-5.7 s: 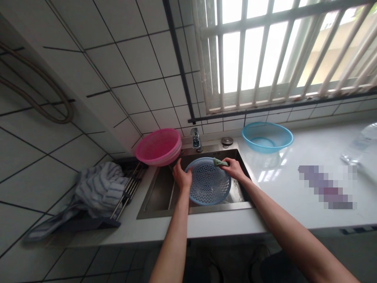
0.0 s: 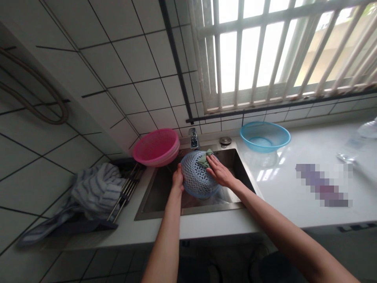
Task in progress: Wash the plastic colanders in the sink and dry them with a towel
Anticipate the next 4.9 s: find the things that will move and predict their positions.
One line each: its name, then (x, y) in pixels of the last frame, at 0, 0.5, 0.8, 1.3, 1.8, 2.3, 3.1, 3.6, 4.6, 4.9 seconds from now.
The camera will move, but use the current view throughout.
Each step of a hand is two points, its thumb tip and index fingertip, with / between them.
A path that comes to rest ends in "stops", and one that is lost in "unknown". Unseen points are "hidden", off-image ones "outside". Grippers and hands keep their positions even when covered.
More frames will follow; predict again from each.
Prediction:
lavender-blue perforated colander: (199, 175) (204, 180) (204, 177) (206, 181) (204, 181) (205, 187) (153, 146) stops
turquoise plastic colander: (265, 137) (265, 137) (265, 137) (265, 137) (265, 137) (265, 137) (265, 137) (265, 137) (221, 168) (201, 175)
small green cloth: (206, 159) (198, 164) (196, 186) (201, 175) (203, 174) (229, 168) (224, 175) (227, 161) (254, 178) (227, 172)
right hand: (205, 171)/(204, 158) (198, 173)/(189, 172) (198, 192)/(195, 201) (212, 173)/(204, 176) (211, 179)/(206, 185) (228, 164)/(229, 163) (220, 166)/(218, 169) (223, 160)/(227, 151) (242, 155)/(241, 161) (216, 160)/(218, 167)

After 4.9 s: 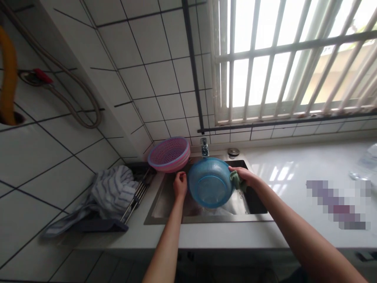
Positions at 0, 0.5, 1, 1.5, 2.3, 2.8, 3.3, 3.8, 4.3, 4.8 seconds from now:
small green cloth: (237, 181) (229, 184) (229, 184) (229, 183) (229, 185) (229, 185) (229, 185) (229, 185) (233, 191) hidden
left hand: (186, 176)/(188, 174) (204, 153)/(198, 139) (205, 142)/(208, 140) (193, 155)/(193, 152) unknown
right hand: (226, 168)/(229, 175) (224, 171)/(224, 177) (225, 170)/(224, 176) (225, 170)/(224, 177) (224, 171)/(223, 178) (224, 171)/(224, 178) (224, 171)/(224, 178) (224, 171)/(223, 178) (224, 177)/(228, 182) (230, 178)/(225, 172)

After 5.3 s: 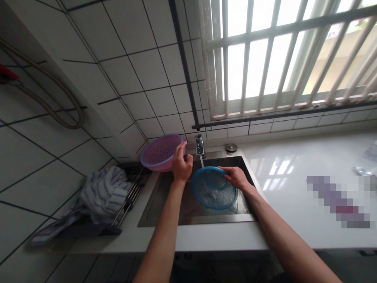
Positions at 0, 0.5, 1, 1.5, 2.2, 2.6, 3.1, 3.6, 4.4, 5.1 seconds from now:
turquoise plastic colander: (214, 188) (216, 188) (213, 187) (205, 185) (201, 183) (204, 187) (208, 188) (213, 186) (217, 191) (216, 190)
small green cloth: hidden hidden hidden (238, 168) (231, 178) (230, 174) (223, 177) (222, 175) (218, 172) (219, 178)
left hand: (188, 156)/(188, 144) (194, 156)/(194, 144) (195, 182)/(195, 176) (187, 178)/(188, 173) (184, 175)/(184, 171) (187, 176)/(186, 173) (190, 176)/(190, 173) (197, 177)/(198, 170) (201, 180)/(203, 173) (200, 181)/(202, 174)
right hand: (223, 176)/(219, 167) (224, 174)/(220, 167) (228, 164)/(230, 160) (233, 165)/(232, 163) (226, 164)/(230, 170) (227, 163)/(230, 171) (220, 169)/(219, 176) (220, 174)/(221, 172) (224, 172)/(220, 165) (216, 176)/(218, 179)

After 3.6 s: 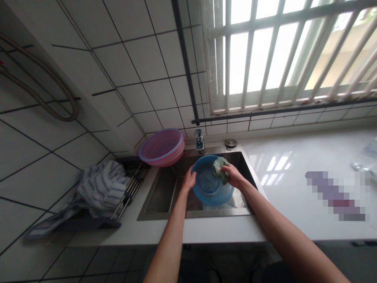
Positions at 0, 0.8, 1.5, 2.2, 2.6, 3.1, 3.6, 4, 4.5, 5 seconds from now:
turquoise plastic colander: (212, 180) (215, 185) (215, 184) (221, 184) (225, 183) (218, 185) (219, 179) (219, 180) (221, 182) (223, 180)
small green cloth: (221, 169) (217, 166) (218, 172) (208, 174) (214, 166) (207, 172) (205, 174) (203, 185) (205, 189) (204, 181)
left hand: (196, 171)/(197, 164) (199, 175)/(202, 168) (199, 175)/(201, 169) (204, 180)/(199, 165) (209, 186)/(207, 168) (205, 175)/(207, 165) (205, 170)/(205, 164) (200, 167)/(208, 172) (203, 169)/(206, 166) (204, 170)/(208, 171)
right hand: (219, 169)/(220, 166) (224, 166)/(219, 160) (215, 170)/(217, 173) (207, 173)/(206, 173) (211, 165)/(210, 166) (207, 174)/(205, 173) (205, 176)/(203, 175) (203, 186)/(201, 185) (207, 189)/(203, 189) (205, 179)/(202, 178)

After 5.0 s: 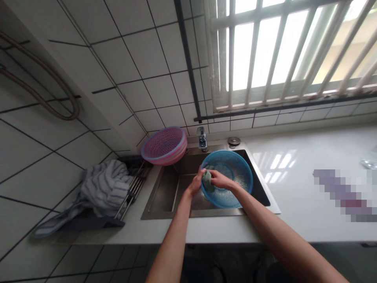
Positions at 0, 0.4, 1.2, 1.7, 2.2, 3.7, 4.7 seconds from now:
small green cloth: (207, 180) (215, 164) (211, 168) (211, 170) (214, 166) (207, 171) (214, 166)
left hand: (207, 168)/(211, 169) (208, 170)/(210, 163) (213, 182)/(211, 164) (215, 184)/(210, 163) (216, 185)/(212, 164) (213, 181)/(207, 161) (217, 183)/(211, 161)
right hand: (208, 178)/(205, 177) (213, 168)/(212, 166) (211, 168)/(211, 168) (211, 170)/(209, 169) (213, 167)/(212, 166) (210, 175)/(207, 173) (214, 167)/(212, 165)

